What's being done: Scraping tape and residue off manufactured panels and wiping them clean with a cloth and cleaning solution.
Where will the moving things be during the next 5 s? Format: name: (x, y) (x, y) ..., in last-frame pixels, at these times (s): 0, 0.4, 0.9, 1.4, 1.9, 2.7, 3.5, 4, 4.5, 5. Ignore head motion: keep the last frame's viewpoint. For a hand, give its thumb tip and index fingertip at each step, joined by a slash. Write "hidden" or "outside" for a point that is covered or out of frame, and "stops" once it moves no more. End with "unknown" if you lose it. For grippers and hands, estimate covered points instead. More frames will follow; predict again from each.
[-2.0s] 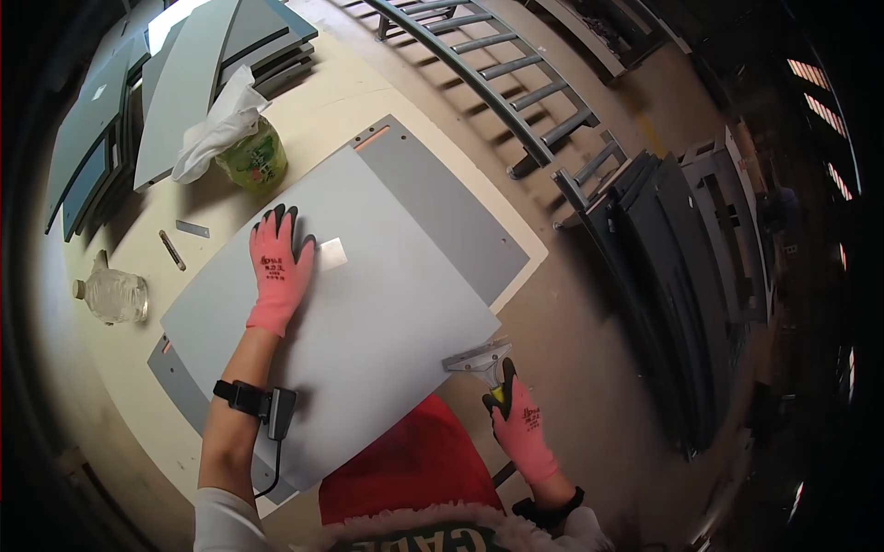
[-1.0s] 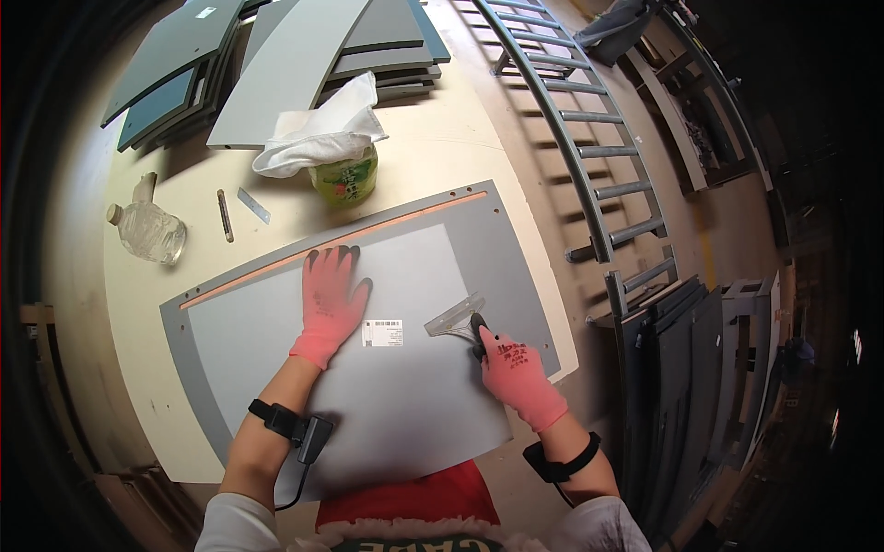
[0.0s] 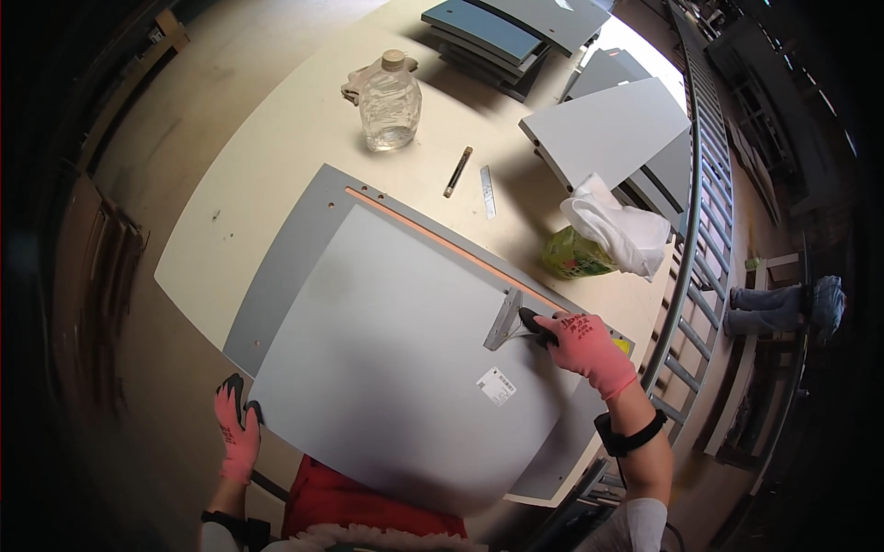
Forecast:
light gray panel with white label: (407, 352) (146, 351) (131, 376) (163, 383) (156, 390) (123, 367) (108, 284) (175, 387) (338, 434) (45, 171)
yellow-handled scraper: (550, 330) (420, 242) (273, 449) (256, 450) (264, 435) (257, 430) (357, 275) (498, 481) (483, 520) (289, 385)
left hand: (250, 412)/(232, 387) (256, 426)/(259, 419) (262, 405)/(285, 404) (267, 411)/(277, 411) (255, 395)/(283, 400) (252, 404)/(271, 398) (262, 405)/(273, 400) (226, 368)/(245, 368) (228, 369)/(244, 364) (213, 399)/(223, 391)
right hand: (553, 345)/(540, 321) (438, 250)/(421, 231) (304, 465)/(305, 434) (284, 452)/(288, 430) (293, 432)/(300, 408) (285, 424)/(295, 401) (373, 256)/(387, 237) (512, 495)/(506, 465) (483, 518)/(470, 506) (301, 374)/(293, 360)

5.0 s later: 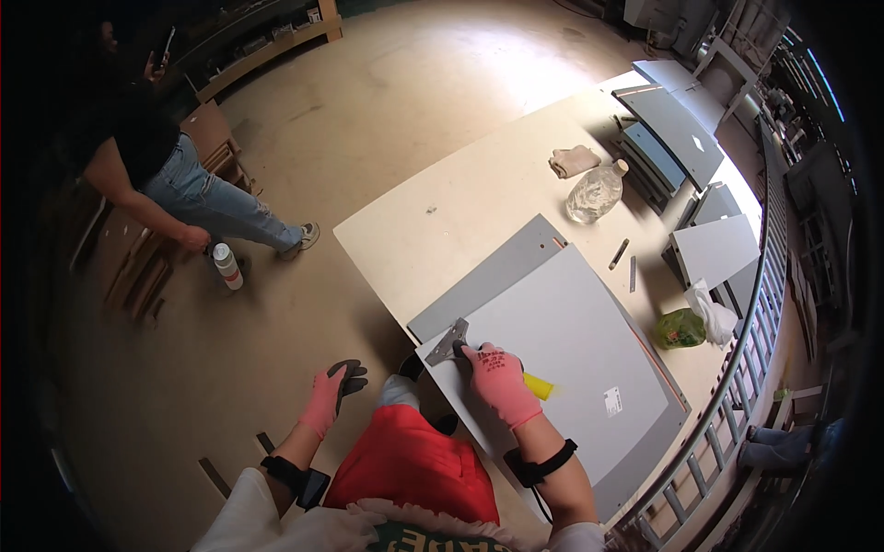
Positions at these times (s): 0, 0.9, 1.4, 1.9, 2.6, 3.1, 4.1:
yellow-handled scraper: (490, 366) (506, 177) stops
beige folded rag: (573, 160) (577, 163) (570, 213) (595, 378) (449, 311) hidden hidden
left hand: (345, 367)/(357, 363) (431, 246)/(423, 228) (449, 238)/(442, 212) (520, 223)/(519, 201) (453, 182)/(475, 166) (463, 269)/(478, 254) (336, 396)/(343, 387)
right hand: (475, 366)/(466, 353) (560, 171)/(578, 170) (564, 253)/(573, 244) (544, 399)/(585, 391) (466, 357)/(473, 331) (493, 376)/(493, 359) (556, 324)/(570, 307)

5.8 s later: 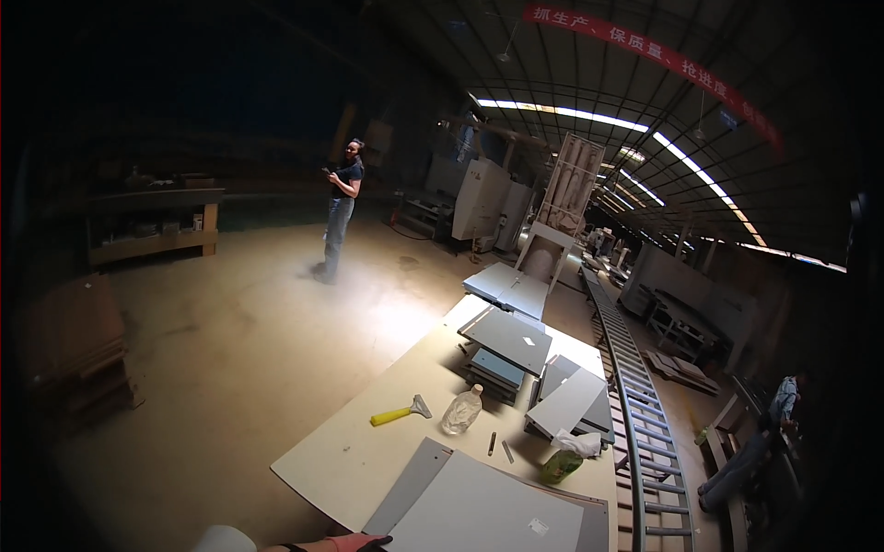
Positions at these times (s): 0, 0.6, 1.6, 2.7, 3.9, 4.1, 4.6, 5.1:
light gray panel with white label: (490, 513) (484, 534) (498, 524) stops
beige folded rag: hidden (494, 544) (382, 510) (516, 514) (371, 463) (375, 453) stops
white cloth: (577, 443) (577, 443) (577, 443) (577, 443) (577, 443) (577, 443) (567, 447) (507, 429)
left hand: (376, 545)/(383, 544) (368, 544)/outside (341, 547)/(341, 543) (398, 525)/(395, 506) (335, 514)/(327, 492) (347, 513)/(338, 493) (382, 485)/(379, 468) (448, 452)/(450, 443)

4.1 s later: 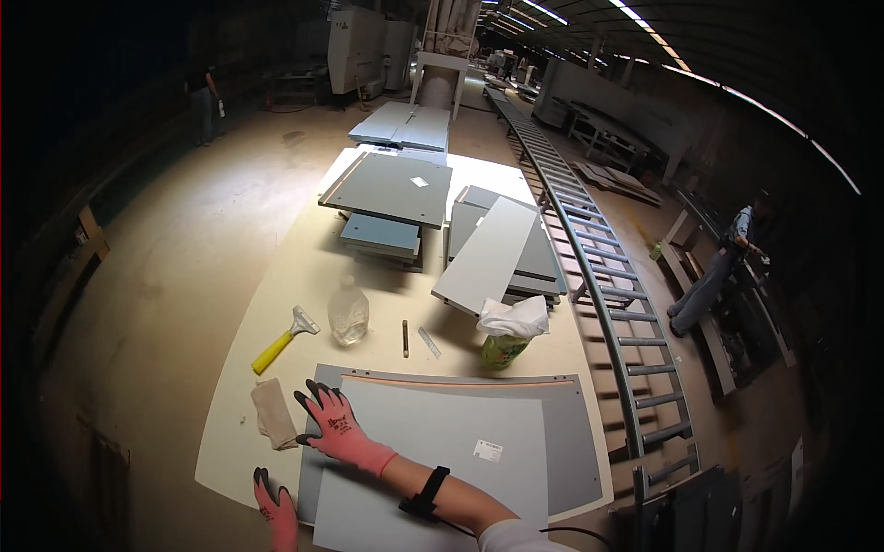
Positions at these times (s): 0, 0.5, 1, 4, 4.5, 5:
white cloth: (514, 317) (513, 323) (388, 361) (480, 505) (444, 389) (415, 311)
clear plastic bottle: (348, 310) (348, 310) (348, 310) (348, 310) (343, 316) (380, 326)
left hand: (283, 495)/(263, 475) (289, 461)/(276, 440) (323, 414)/(331, 388) outside (349, 330)/(325, 300) (387, 344)/(370, 313)
right hand: (313, 437)/(311, 391) (513, 336)/(520, 313) (426, 356)/(416, 346) (501, 519)/(500, 503) (453, 384)/(441, 380) (422, 312)/(409, 317)

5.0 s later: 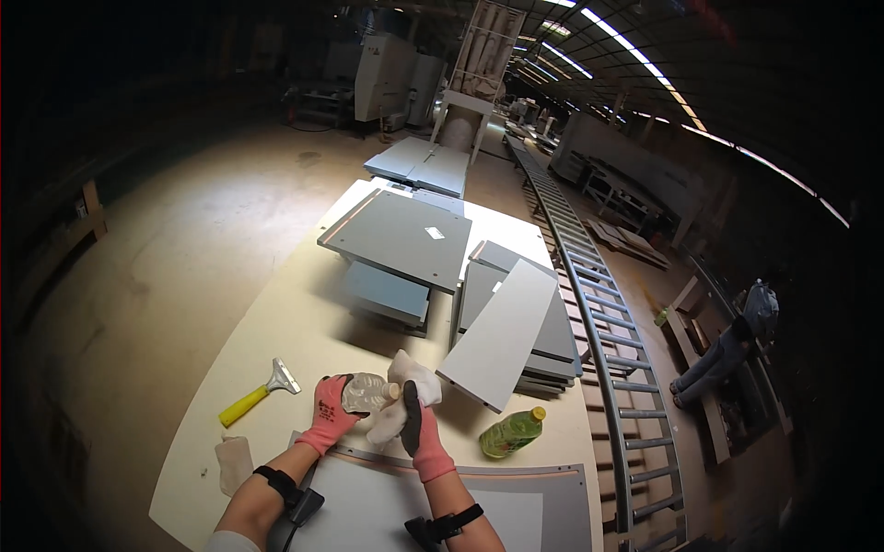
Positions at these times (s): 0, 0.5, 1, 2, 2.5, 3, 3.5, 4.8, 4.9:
white cloth: (405, 393) (425, 433) (420, 449) (403, 407) (491, 494) (414, 501) (388, 496) (486, 526) (509, 514)
clear plastic bottle: (360, 393) (376, 399) (377, 412) (351, 382) (345, 358) (350, 365) stops
left hand: (367, 414)/(350, 379) (366, 418)/(376, 391) (355, 425)/(374, 406) (341, 398)/(333, 364) (336, 377)/(311, 350) outside/(357, 524) outside/(353, 523) outside/(327, 537) outside/(327, 536)
right hand: (412, 390)/(395, 391) (462, 423)/(429, 412) (457, 441)/(419, 432) (430, 407)/(398, 396) (531, 488)/(493, 471) (400, 518)/(424, 496) (370, 514)/(390, 492) (479, 551)/(486, 526) (501, 541)/(510, 517)

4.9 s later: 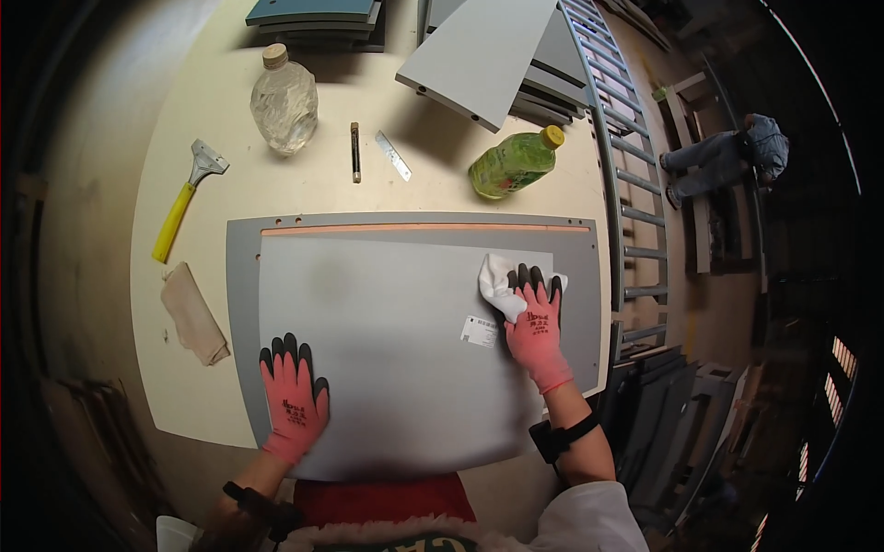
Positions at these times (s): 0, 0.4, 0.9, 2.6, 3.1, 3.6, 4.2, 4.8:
light gray panel with white label: (403, 356) (403, 356) (403, 356) (350, 362) (364, 374) (417, 370) (419, 381) (414, 365)
white cloth: (514, 287) (498, 302) (513, 281) (298, 427) (368, 465) (325, 441) (466, 386) (329, 439)
left hand: (321, 389)/(302, 352) (320, 390)/(301, 353) (322, 387)/(303, 352) (259, 458)/(305, 453) (266, 448)/(308, 451) (274, 433)/(295, 418) (278, 445)/(296, 428) (277, 443)/(301, 437)
right hand: (505, 324)/(515, 291) (486, 335)/(496, 303) (495, 311)/(512, 285) (322, 463)/(296, 432) (380, 496)/(364, 472) (315, 466)/(316, 437) (434, 395)/(464, 370) (319, 474)/(313, 441)

